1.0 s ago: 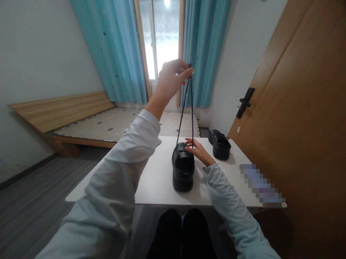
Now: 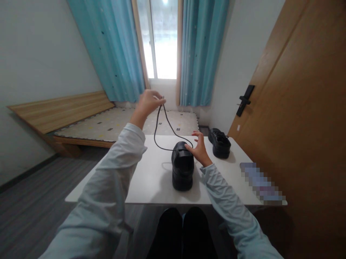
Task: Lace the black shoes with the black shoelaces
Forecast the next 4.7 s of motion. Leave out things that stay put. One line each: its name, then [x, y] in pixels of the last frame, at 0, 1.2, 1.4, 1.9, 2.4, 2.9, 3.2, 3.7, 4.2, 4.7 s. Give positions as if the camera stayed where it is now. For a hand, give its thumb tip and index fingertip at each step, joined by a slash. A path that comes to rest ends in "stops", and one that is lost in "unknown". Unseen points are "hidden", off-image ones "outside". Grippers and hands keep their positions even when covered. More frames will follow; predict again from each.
black shoelace: [170, 125] [167, 157] [167, 157] [167, 157] [168, 156] [169, 145] [181, 142] [193, 139] [195, 142] [194, 144]
left hand: [165, 102]/[162, 101] [174, 151]/[174, 151] [174, 152]/[173, 151] [175, 151]/[174, 151] [172, 153]/[174, 150] [165, 141]/[164, 140] [168, 143]/[170, 140] [176, 147]/[176, 145] [183, 153]/[189, 148] [185, 157]/[188, 154]
right hand: [186, 145]/[190, 135] [182, 153]/[177, 152] [181, 152]/[176, 148] [179, 153]/[177, 152] [179, 152]/[179, 153] [186, 145]/[187, 147] [195, 137]/[196, 138] [213, 129]/[214, 131] [223, 126]/[223, 131] [218, 127]/[219, 130]

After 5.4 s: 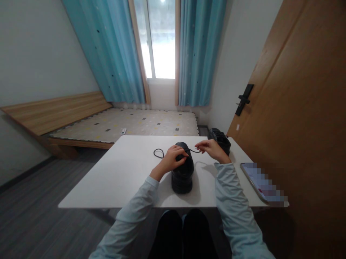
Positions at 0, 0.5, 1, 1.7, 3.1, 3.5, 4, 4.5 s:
black shoelace: [194, 151] [192, 151] [191, 150] [190, 151] [171, 149] [169, 153] [173, 154] [175, 154]
left hand: [186, 159]/[188, 158] [186, 158]/[189, 156] [185, 154]/[189, 148] [186, 157]/[188, 153] [165, 135]/[165, 139] [169, 144]/[168, 146] [174, 155]/[174, 155] [176, 154]/[174, 153]
right hand: [197, 147]/[196, 147] [193, 152]/[193, 152] [191, 153]/[191, 152] [191, 153]/[191, 154] [189, 157]/[187, 152] [189, 156]/[187, 153] [180, 158]/[178, 157] [178, 157]/[178, 158]

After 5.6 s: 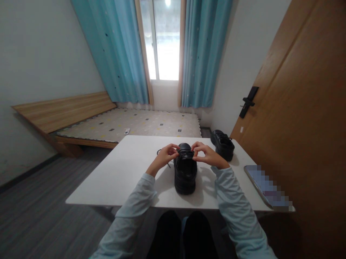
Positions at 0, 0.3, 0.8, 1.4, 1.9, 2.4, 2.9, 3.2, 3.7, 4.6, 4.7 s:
black shoelace: [184, 153] [184, 155] [182, 154] [173, 150] [176, 150] [178, 151] [191, 138] [198, 140] [201, 144] [203, 149] [204, 149]
left hand: [180, 154]/[179, 151] [177, 150]/[178, 152] [174, 154]/[174, 154] [169, 149]/[169, 148] [176, 150]/[177, 147] [179, 153]/[176, 154] [175, 147]/[174, 147] [178, 149]/[180, 147] [184, 156]/[187, 152] [190, 161]/[196, 156] [189, 161]/[195, 159]
right hand: [192, 159]/[195, 160] [194, 166]/[198, 165] [194, 170]/[195, 169] [191, 154]/[192, 152] [184, 152]/[180, 145] [182, 151]/[182, 152] [203, 138]/[205, 139] [211, 136]/[214, 135] [218, 132]/[220, 135] [217, 133]/[219, 136] [222, 132]/[224, 136]

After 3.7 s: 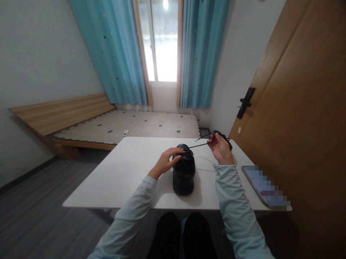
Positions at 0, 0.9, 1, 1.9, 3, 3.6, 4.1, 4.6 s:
black shoelace: [198, 145] [200, 150] [201, 150] [195, 153] [192, 152] [194, 155] stops
left hand: [181, 157]/[185, 153] [187, 162]/[194, 157] [186, 162]/[192, 160] [186, 161]/[191, 161] [180, 149]/[182, 151] [186, 149]/[185, 149] [187, 153]/[186, 153] [186, 153]/[186, 153]
right hand: [215, 133]/[216, 135] [214, 134]/[215, 137] [219, 133]/[221, 137] [194, 152]/[195, 152] [193, 155]/[192, 154] stops

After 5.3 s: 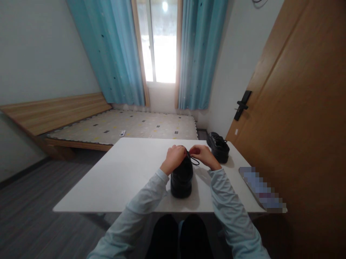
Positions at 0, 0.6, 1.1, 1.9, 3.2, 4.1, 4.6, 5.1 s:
black shoelace: [192, 158] [185, 153] [178, 149] [166, 153] [176, 154] [175, 157] stops
left hand: [185, 153]/[185, 155] [178, 149]/[178, 150] [167, 142]/[165, 140] [150, 137]/[147, 136] [175, 155]/[175, 153] [174, 160]/[173, 160] [176, 158]/[176, 157] [177, 157]/[177, 155]
right hand: [190, 155]/[189, 154] [187, 155]/[185, 153] [187, 163]/[186, 154] [188, 165]/[185, 148] [181, 154]/[178, 155] [180, 155]/[177, 157] [180, 156]/[177, 157] [180, 158]/[178, 158]

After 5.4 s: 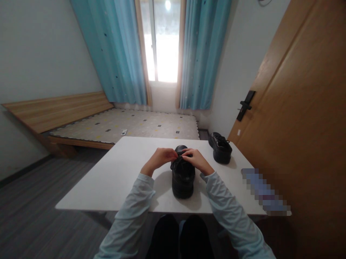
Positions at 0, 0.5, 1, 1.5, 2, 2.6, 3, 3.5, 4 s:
black shoelace: [178, 158] [178, 159] [179, 159] [181, 154] [188, 150] [194, 148] [194, 150] [190, 154] [190, 155]
left hand: [176, 159]/[178, 158] [177, 159]/[178, 158] [178, 158]/[180, 157] [178, 153]/[180, 153] [183, 162]/[182, 151] stops
right hand: [182, 157]/[180, 157] [183, 160]/[180, 159] [182, 162]/[180, 160] [183, 154]/[183, 156] [191, 144]/[193, 147] [208, 137]/[209, 140] [206, 139]/[207, 141] [195, 156]/[194, 155] [194, 159]/[194, 158]

